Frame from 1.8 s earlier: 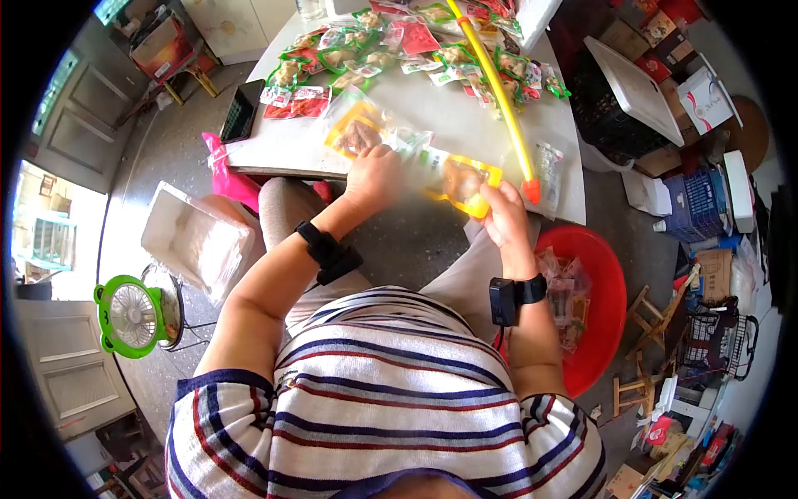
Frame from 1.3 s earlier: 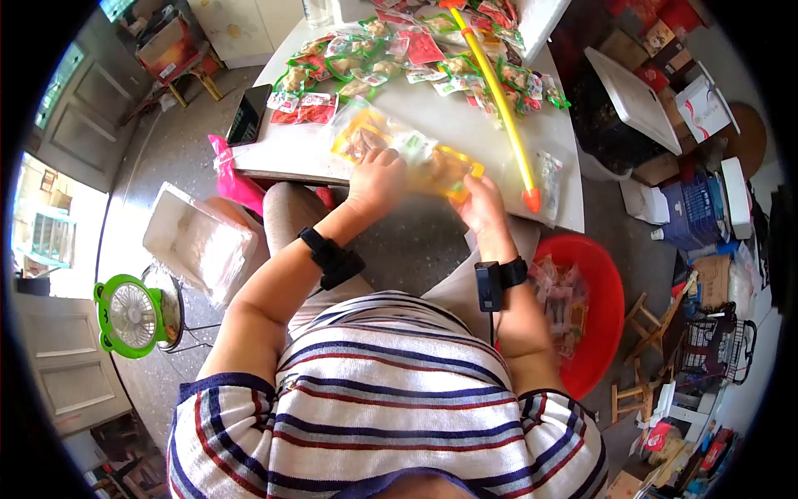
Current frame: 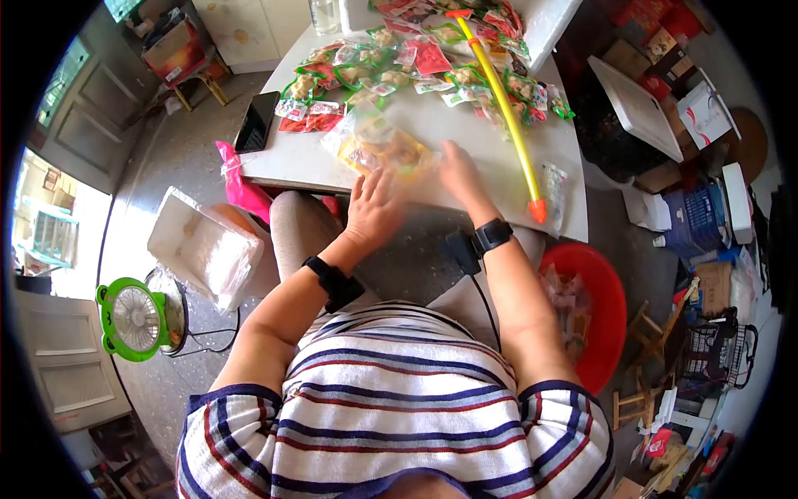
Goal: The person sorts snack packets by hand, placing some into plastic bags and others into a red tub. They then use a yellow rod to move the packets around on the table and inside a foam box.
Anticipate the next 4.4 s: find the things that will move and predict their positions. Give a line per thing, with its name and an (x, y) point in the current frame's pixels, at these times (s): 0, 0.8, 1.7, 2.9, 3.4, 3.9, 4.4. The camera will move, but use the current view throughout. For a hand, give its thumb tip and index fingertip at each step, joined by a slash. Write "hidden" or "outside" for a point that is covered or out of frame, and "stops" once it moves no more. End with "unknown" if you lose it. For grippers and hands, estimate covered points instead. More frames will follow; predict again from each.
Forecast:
clear plastic bag with yellow packets: (378, 146) (421, 139) (581, 284) (562, 326) hidden hidden hidden
yellow snack packet: (391, 151) (421, 148) (576, 287) hidden hidden hidden hidden
left hand: (396, 206)/(402, 191) (388, 95)/(391, 97) (410, 245)/(415, 246) (364, 277)/(356, 273) (366, 275)/(356, 271) (359, 284)/(355, 282) (355, 281)/(353, 278)
right hand: (444, 156)/(446, 144) (493, 107)/(493, 109) (603, 285)/(601, 279) (552, 353)/(552, 353) (566, 296)/(568, 292) (525, 268)/(529, 260) (499, 270)/(501, 264)

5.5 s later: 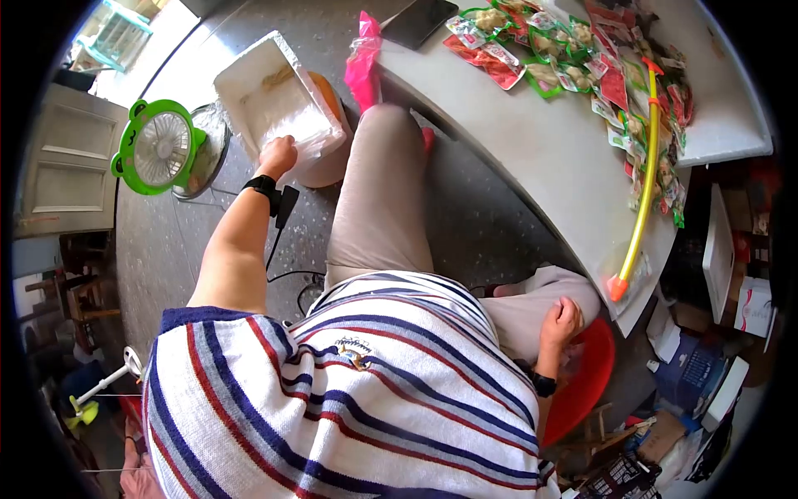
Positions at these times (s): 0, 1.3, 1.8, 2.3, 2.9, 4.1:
clear plastic zip bag: (302, 130) (559, 128) (508, 63) (481, 7) (577, 132) (601, 150)
red snack packet: (486, 60) (486, 60) (506, 72) (490, 74) (587, 199) (570, 133)
left hand: (292, 146)/(290, 143) (518, 133)/(507, 134) (445, 65)/(438, 66) (430, 22)/(424, 20) (551, 158)/(549, 143) (568, 188)/(570, 180)
right hand: (560, 302)/(563, 300) (527, 123)/(518, 125) (509, 79)/(523, 63) (515, 98)/(512, 92) (587, 220)/(581, 210) (572, 165)/(574, 157)

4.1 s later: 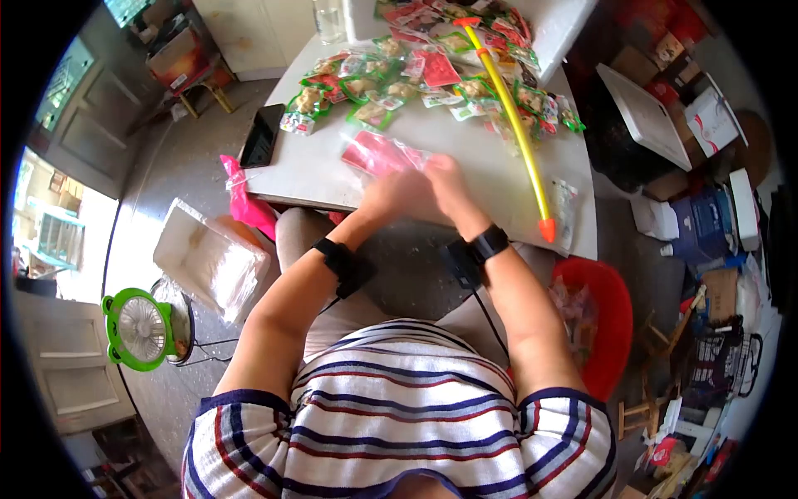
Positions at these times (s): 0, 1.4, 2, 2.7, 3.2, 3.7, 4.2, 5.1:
clear plastic zip bag: (384, 160) (397, 171) (397, 171) (397, 171) (390, 167) (393, 169) (394, 174) (376, 175)
red snack packet: (382, 156) (392, 166) (392, 166) (392, 166) (381, 159) (383, 164) (384, 168) (370, 174)
red snack packet: (325, 86) (356, 61) (435, 145) (463, 219) (467, 206) (460, 193) (441, 184) (391, 172)
left hand: (421, 193)/(422, 184) (324, 45)/(321, 48) (390, 123)/(396, 124) (423, 217)/(432, 213) (404, 198)/(399, 179) (411, 192)/(406, 192) (422, 196)/(416, 196) (417, 212)/(416, 188)
right hand: (428, 168)/(428, 159) (454, 175)/(454, 167) (501, 168)/(470, 173) (493, 197)/(472, 190) (495, 219)/(489, 203) (482, 209)/(480, 191) (452, 195)/(447, 181) (422, 193)/(420, 196)

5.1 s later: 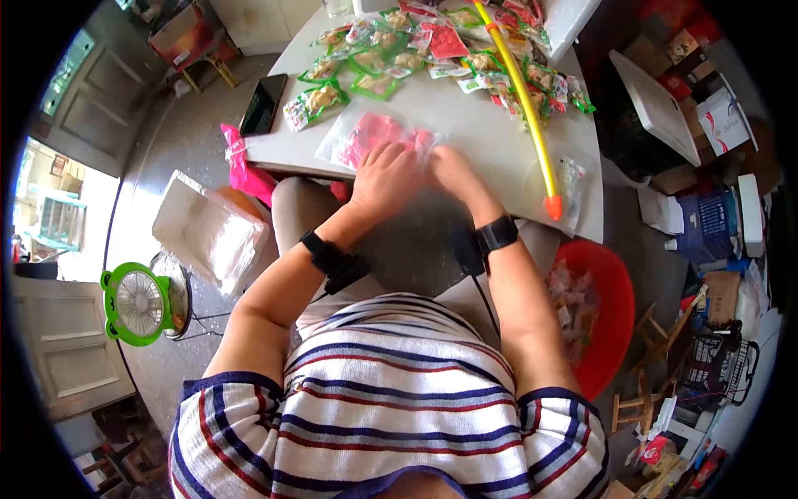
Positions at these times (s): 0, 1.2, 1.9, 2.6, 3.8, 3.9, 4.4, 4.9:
clear plastic zip bag: (378, 141) (395, 142) stops
red snack packet: (372, 140) (398, 142) (398, 142) hidden hidden hidden hidden hidden
red snack packet: (394, 138) (408, 125) (408, 125) hidden hidden hidden hidden hidden
red snack packet: (443, 40) (446, 34) (442, 7) (456, 124) (485, 163) (484, 162) (465, 215) (452, 217)
left hand: (419, 180)/(419, 155) (445, 59)/(439, 50) (444, 19)/(435, 21) (418, 102)/(431, 105) (438, 162)/(423, 145) (437, 153)/(427, 142) (411, 189)/(412, 183) (425, 182)/(431, 180)
right hand: (426, 162)/(423, 166) (470, 156)/(472, 148) (470, 155)/(472, 147) (498, 146)/(494, 140) (516, 182)/(512, 176) (511, 184)/(508, 173) (514, 222)/(509, 208) (501, 224)/(502, 219)

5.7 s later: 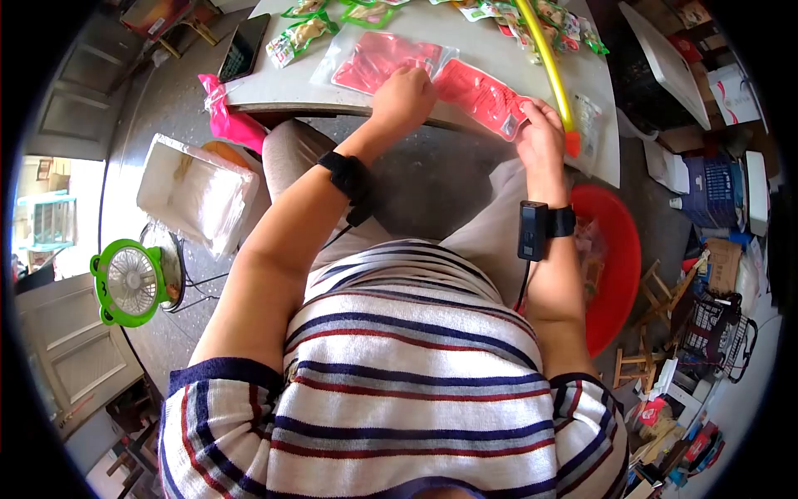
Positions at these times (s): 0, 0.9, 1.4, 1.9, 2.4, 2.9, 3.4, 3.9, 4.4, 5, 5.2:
clear plastic zip bag: (384, 62) (393, 71) (394, 68) (396, 60) (450, 47) (460, 127) (606, 230) (621, 262) (581, 266) hidden hidden
red snack packet: (480, 99) (418, 78) (405, 65) (399, 59) (450, 61) (464, 144) (592, 232) (611, 264) hidden hidden hidden
left hand: (429, 85)/(422, 87) (436, 112)/(430, 111) (430, 120)/(431, 106) (410, 89)/(428, 69) outside (439, 77)/(454, 79) (383, 165)/(388, 163) (374, 197)/(370, 191) (375, 195)/(371, 188) (367, 197)/(367, 188) (374, 195)/(373, 189)
right hand: (528, 100)/(533, 97) (451, 93)/(451, 90) (450, 85)/(449, 75) (468, 78)/(465, 62) (522, 18)/(520, 10) (519, 153)/(525, 117) (625, 225)/(622, 217) (626, 264)/(622, 266) (573, 273)/(575, 270) (572, 224)/(573, 218) (558, 218)/(553, 216)

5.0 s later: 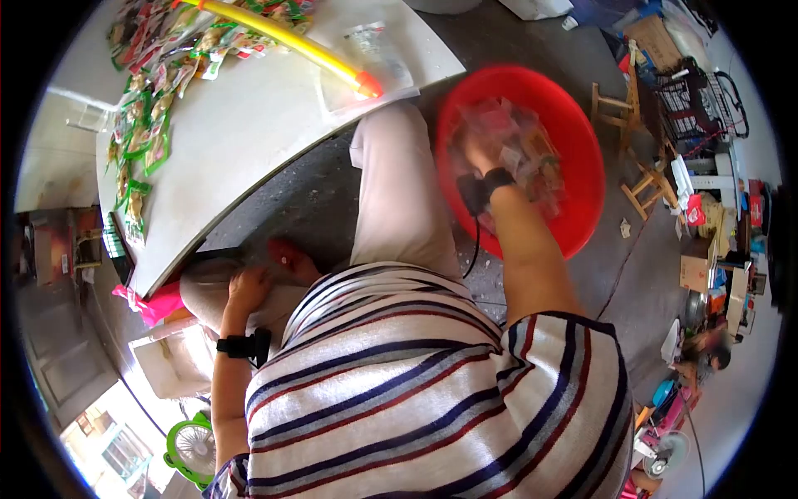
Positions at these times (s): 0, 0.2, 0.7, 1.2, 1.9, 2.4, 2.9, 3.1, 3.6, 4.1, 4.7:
clear plastic zip bag: hidden hidden hidden (196, 354) (165, 354) (177, 225) (198, 224) (167, 248) (171, 173) (198, 173) (164, 188)
green snack packet: (133, 207) (133, 207) (133, 207) (133, 207) (133, 207) (133, 207) (133, 207) (133, 207) (133, 214) (174, 158) (150, 180)
left hand: (269, 278)/(266, 270) (269, 275)/(268, 269) (188, 319)/(185, 317) (207, 359)/(203, 358) (152, 383)/(157, 385) (190, 250)/(188, 258) (182, 239)/(190, 239) (150, 255)/(151, 253) (139, 232)/(123, 228) (184, 178)/(182, 171) (146, 233)/(147, 214)
right hand: (467, 133)/(465, 126) (445, 141)/(442, 143) (406, 137)/(406, 124) (405, 132)/(406, 123) (340, 136)/(341, 126) (178, 253)/(182, 241) (192, 214)/(196, 221) (164, 228)/(172, 227) (182, 127)/(176, 141) (190, 114)/(179, 131) (145, 145)/(138, 161)

